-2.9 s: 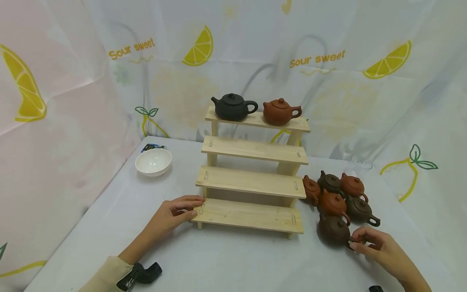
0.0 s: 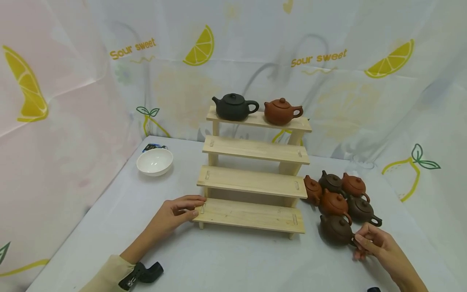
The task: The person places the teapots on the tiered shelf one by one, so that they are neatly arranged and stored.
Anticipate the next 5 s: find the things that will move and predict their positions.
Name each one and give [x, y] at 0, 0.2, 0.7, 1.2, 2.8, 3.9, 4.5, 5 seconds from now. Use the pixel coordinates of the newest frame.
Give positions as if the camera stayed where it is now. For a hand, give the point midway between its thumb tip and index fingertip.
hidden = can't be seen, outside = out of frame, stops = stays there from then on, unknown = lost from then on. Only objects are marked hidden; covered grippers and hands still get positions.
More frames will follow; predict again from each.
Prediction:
round dark brown teapot: [336, 230] [336, 230] [337, 227] [338, 215] [331, 184] [278, 156] [252, 145] [236, 139]
right hand: [353, 240] [353, 240] [355, 237] [357, 227] [353, 192] [297, 158] [268, 144] [251, 139]

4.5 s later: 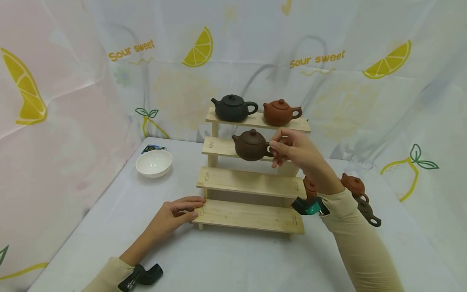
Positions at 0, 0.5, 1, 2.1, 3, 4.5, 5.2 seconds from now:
round dark brown teapot: [251, 146] [235, 140] [230, 139] stops
right hand: [267, 145] [250, 140] [243, 138] [250, 134] [283, 145] [344, 186] [351, 207]

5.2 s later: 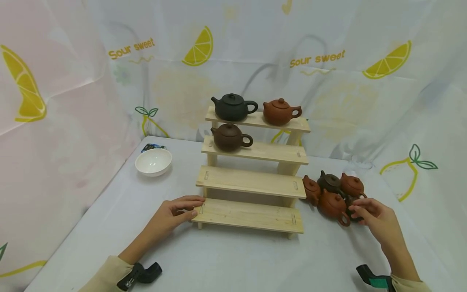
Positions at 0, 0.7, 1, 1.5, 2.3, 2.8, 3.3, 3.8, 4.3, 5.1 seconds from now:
round red clay teapot: [333, 204] [333, 204] [333, 204] [333, 204] [333, 204] [332, 204] [332, 204] [333, 205] [336, 203] [344, 175]
right hand: [350, 206] [344, 217] [339, 218] [339, 216] [341, 215] [342, 216] [341, 214] [339, 215] [344, 216] [358, 187]

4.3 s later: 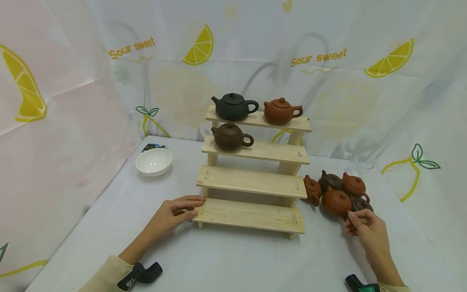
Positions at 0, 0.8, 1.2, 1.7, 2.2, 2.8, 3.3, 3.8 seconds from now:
round red clay teapot: [337, 203] [345, 176] [337, 163] [315, 147] [292, 144] [278, 144] stops
right hand: [345, 216] [359, 187] [354, 175] [332, 155] [309, 147] [293, 144] [291, 142] [290, 142]

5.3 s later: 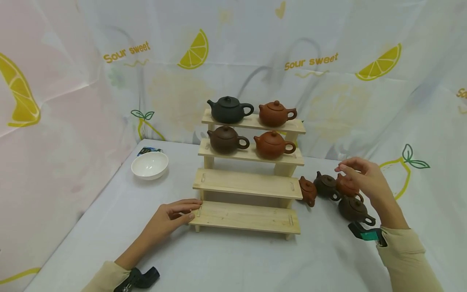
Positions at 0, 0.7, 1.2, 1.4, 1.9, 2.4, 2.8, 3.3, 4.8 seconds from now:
flat-lidded dark brown teapot: [353, 209] [353, 209] [353, 209] [353, 209] [353, 209] [352, 208] [352, 209] [352, 209] [316, 181]
right hand: [336, 168] [352, 196] [366, 207] [373, 211] [368, 216] [367, 217] [367, 217] [367, 216] [337, 185]

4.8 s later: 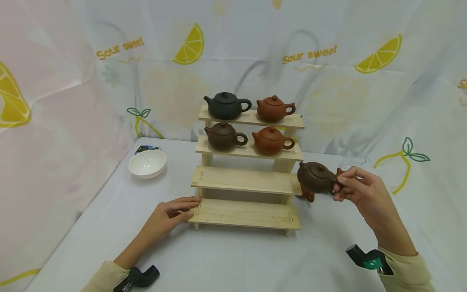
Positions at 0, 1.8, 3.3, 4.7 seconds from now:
flat-lidded dark brown teapot: [316, 178] [230, 172] [219, 171] [219, 171]
right hand: [337, 181] [244, 171] [242, 167] [334, 176]

